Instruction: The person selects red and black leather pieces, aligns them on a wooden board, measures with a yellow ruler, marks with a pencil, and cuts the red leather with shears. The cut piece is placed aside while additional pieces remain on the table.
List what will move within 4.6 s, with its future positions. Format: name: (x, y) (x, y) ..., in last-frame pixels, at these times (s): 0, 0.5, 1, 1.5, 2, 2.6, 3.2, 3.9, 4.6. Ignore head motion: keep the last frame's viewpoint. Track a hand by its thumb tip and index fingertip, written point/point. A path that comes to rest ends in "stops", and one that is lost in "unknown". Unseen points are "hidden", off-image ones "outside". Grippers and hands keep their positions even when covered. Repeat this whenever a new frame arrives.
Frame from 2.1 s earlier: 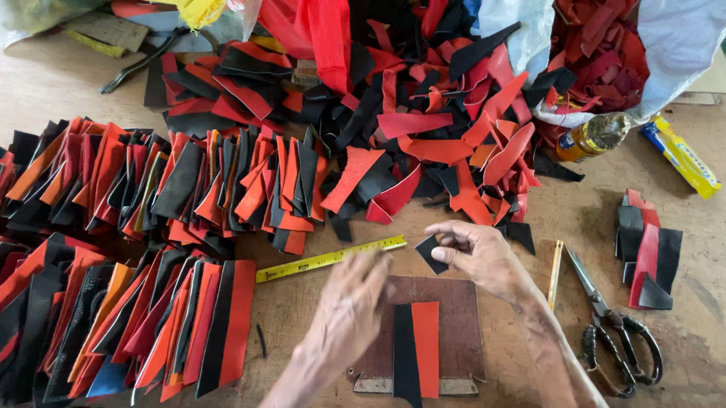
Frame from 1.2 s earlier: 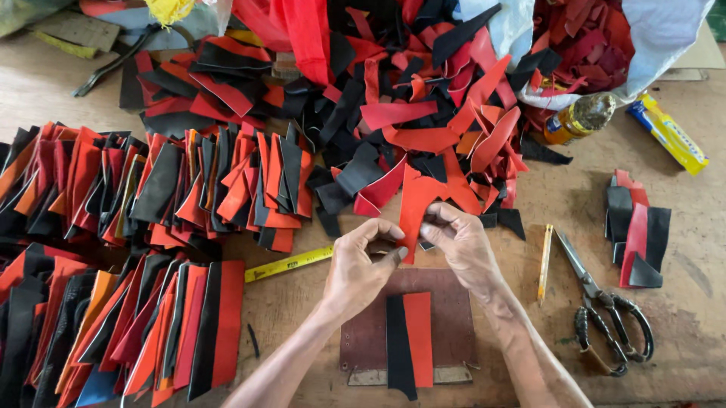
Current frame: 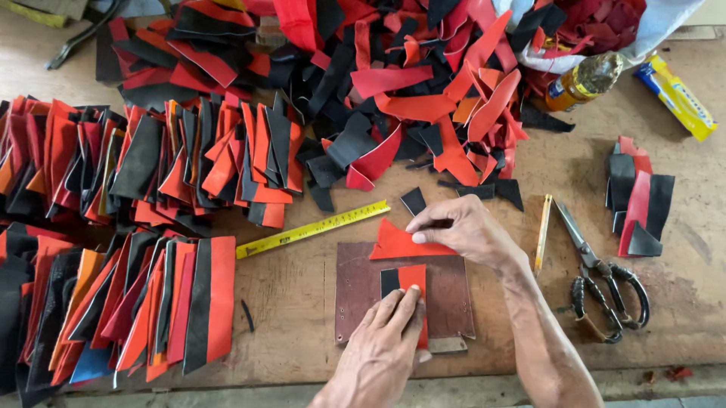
flared orange-red leather strip: (406, 243) (404, 250) (409, 254) (399, 258) (411, 259) (410, 261) (415, 257) (457, 199) (457, 199)
notched orange-red leather piece: (454, 155) (454, 155) (454, 155) (454, 155) (454, 155) (454, 155) (454, 155) (467, 154) (503, 195)
left hand: (426, 353)/(422, 302) (404, 340)/(420, 294) (409, 340)/(419, 295) (400, 340)/(422, 295) (403, 337)/(420, 293) (391, 343)/(407, 300) (392, 337)/(414, 307) stops
right hand: (417, 241)/(412, 229) (413, 249)/(407, 237) (426, 233)/(417, 219) (414, 259)/(403, 244) (430, 247)/(424, 228) (429, 281)/(413, 245) (434, 263)/(427, 245) (480, 162)/(486, 153) (490, 188)/(488, 163)

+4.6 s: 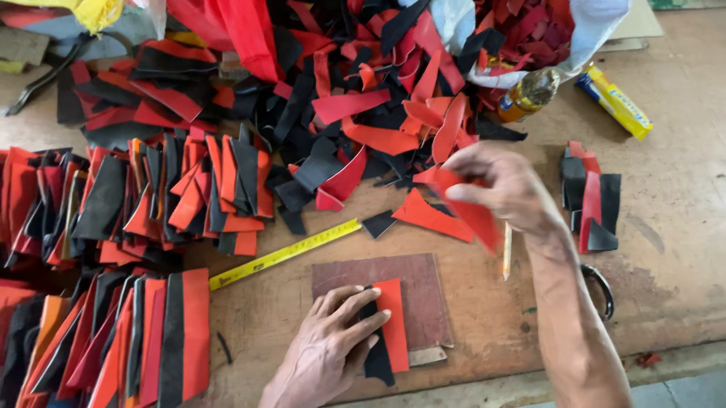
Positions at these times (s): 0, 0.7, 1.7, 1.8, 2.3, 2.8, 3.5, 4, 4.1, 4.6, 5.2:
notched orange-red leather piece: (463, 202) (403, 240) (375, 252) (377, 260) (371, 265) (367, 272) (365, 273) (365, 271) (364, 271) (357, 269) (425, 251)
left hand: (367, 345)/(386, 317) (366, 354)/(386, 318) (369, 356)/(391, 316) (370, 355)/(391, 315) (378, 357)/(387, 315) (383, 351)/(389, 320) (380, 353)/(389, 321) (382, 349)/(389, 319) (381, 348)/(389, 319) (382, 347)/(387, 319) (381, 355)/(390, 316)
right hand: (453, 194)/(449, 171) (426, 253)/(430, 221) (402, 246)/(392, 240) (401, 251)/(390, 245) (396, 251)/(379, 245) (387, 261)/(374, 239) (386, 242)/(380, 234) (379, 249)/(370, 242) (379, 246)/(371, 242) (372, 266)/(362, 247) (438, 249)/(427, 236)

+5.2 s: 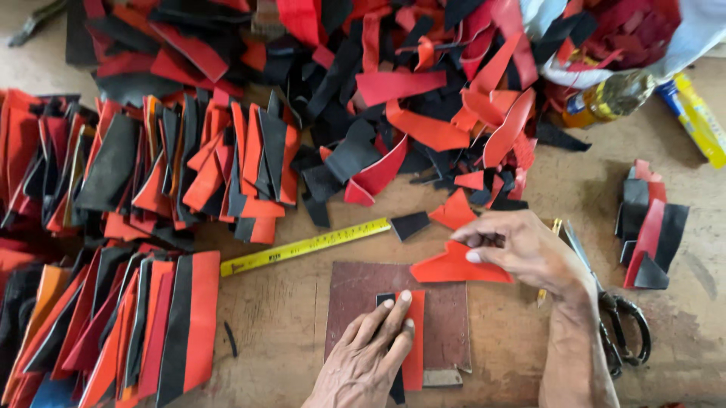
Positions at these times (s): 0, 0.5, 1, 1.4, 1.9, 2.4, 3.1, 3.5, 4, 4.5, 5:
notched orange-red leather piece: (458, 265) (497, 275) stops
curled crimson leather piece: (377, 176) (377, 176) (430, 190) (417, 202) stops
pointed crimson leather piece: hidden hidden hidden hidden hidden (413, 142) (422, 184) (437, 175) (465, 186) (500, 210) (500, 210)
pointed black leather piece: hidden hidden hidden hidden hidden hidden hidden hidden (418, 154) (418, 164) (433, 157)
left hand: (391, 364)/(405, 324) (400, 354)/(406, 329) (401, 351)/(407, 329) (399, 350)/(406, 324) (392, 353)/(407, 324) (391, 354)/(407, 319) (392, 352)/(405, 317) (398, 351)/(407, 316) (396, 352)/(410, 324) stops
right hand: (468, 259)/(456, 241) (491, 193)/(509, 149) (478, 188)/(469, 177) (405, 166)/(416, 129) (376, 147)/(405, 126) (440, 150)/(438, 122) (432, 189)/(449, 163) (468, 162)/(466, 148) (444, 183)/(449, 156) (425, 166)/(427, 150) (446, 160)/(446, 132)

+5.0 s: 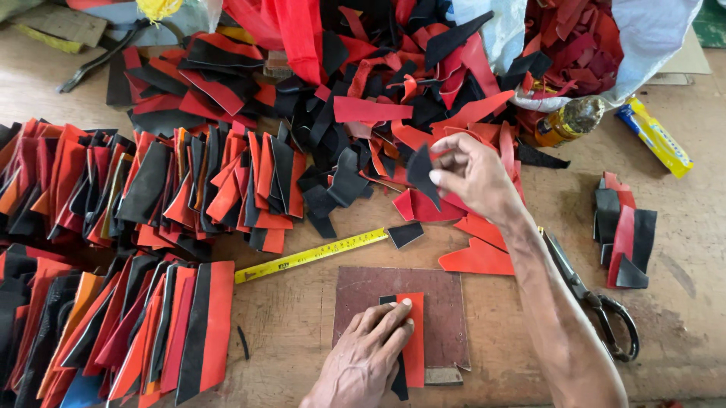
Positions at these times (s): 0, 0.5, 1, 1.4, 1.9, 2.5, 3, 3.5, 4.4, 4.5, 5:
tapered crimson leather strip: (372, 111) (372, 111) (372, 111) (372, 111) (372, 111) (354, 116) (418, 199) (414, 278) stops
pointed black leather piece: (422, 175) (433, 193) stops
dark grey leather piece: (346, 179) (407, 169) (479, 156) (459, 169) (447, 192) (425, 217) stops
left hand: (394, 356)/(409, 325) (393, 357)/(408, 327) (395, 359)/(409, 327) (394, 357)/(409, 327) (398, 357)/(409, 327) (389, 354)/(398, 347) (399, 362)/(407, 332) (405, 365)/(411, 324) (407, 357)/(410, 326) stops
right hand: (433, 178)/(432, 155) (331, 219)/(321, 170) (467, 137)/(460, 142) (464, 176)/(460, 159) (460, 195)/(453, 168) (367, 131)/(372, 98) (426, 198)/(424, 186) (418, 275)/(415, 266) (420, 272)/(406, 263) (418, 274)/(404, 264) (429, 262)/(408, 253)

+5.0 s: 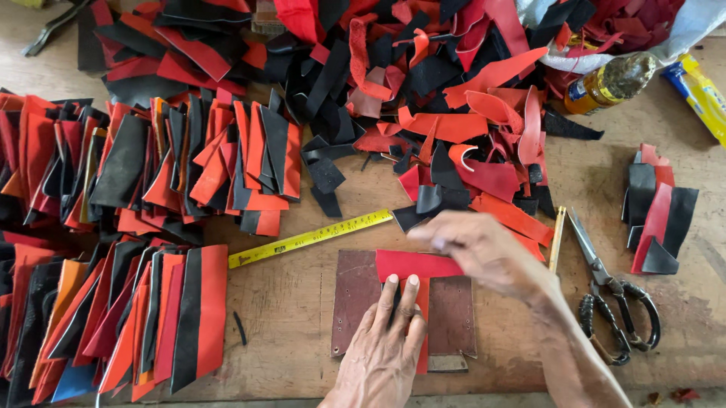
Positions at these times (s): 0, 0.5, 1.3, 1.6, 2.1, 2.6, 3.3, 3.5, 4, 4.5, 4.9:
tapered crimson leather strip: (416, 265) (422, 263) (499, 191) (476, 207) stops
small dusty-pink leather piece: (366, 100) (366, 100) (366, 100) (366, 100) (363, 88) (430, 146) (432, 227) (422, 253) (405, 259) stops
left hand: (410, 341)/(412, 312) (411, 343)/(411, 311) (414, 352)/(418, 318) (409, 358)/(414, 318) (410, 356)/(413, 314) (411, 354)/(419, 309) (411, 349)/(414, 309) stops
right hand: (437, 245)/(414, 236) (443, 279)/(426, 241) (406, 188)/(404, 166) (372, 153)/(385, 121) (363, 99)/(382, 92) (441, 152)/(432, 125) (433, 240)/(420, 208) (425, 263)/(409, 250) (406, 256)/(397, 235) (401, 249)/(402, 241) (401, 245)/(413, 237)

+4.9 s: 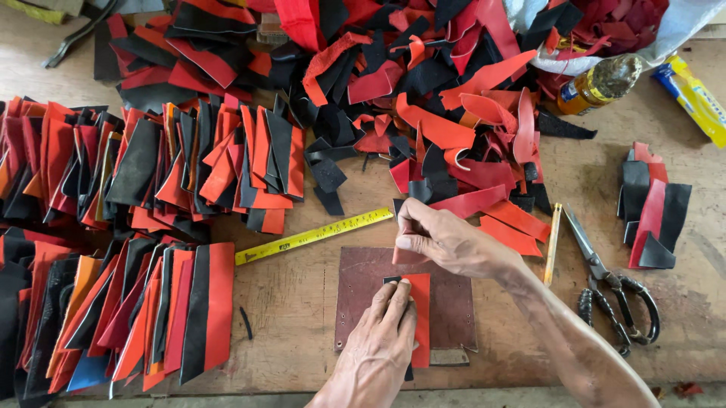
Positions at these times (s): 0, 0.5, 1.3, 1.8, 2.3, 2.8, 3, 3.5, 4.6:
small dusty-pink leather piece: (406, 252) (395, 248) (389, 259) (398, 261) (403, 256) (391, 262) (382, 257) (383, 256) (389, 258)
left hand: (409, 344)/(407, 299) (405, 342)/(407, 301) (378, 258)/(379, 242) (370, 273)/(378, 264) (373, 276)/(382, 256) (381, 276)/(375, 256) (372, 259)/(365, 252) (360, 260)/(370, 250) (373, 260)/(371, 252)
right hand: (400, 242)/(411, 234) (393, 258)/(409, 240) (397, 257)/(398, 249) (399, 269)/(397, 259) (397, 256)/(404, 250) (383, 270)/(379, 255) (386, 273)/(375, 251) (392, 263)/(385, 247) (395, 252)/(387, 245)

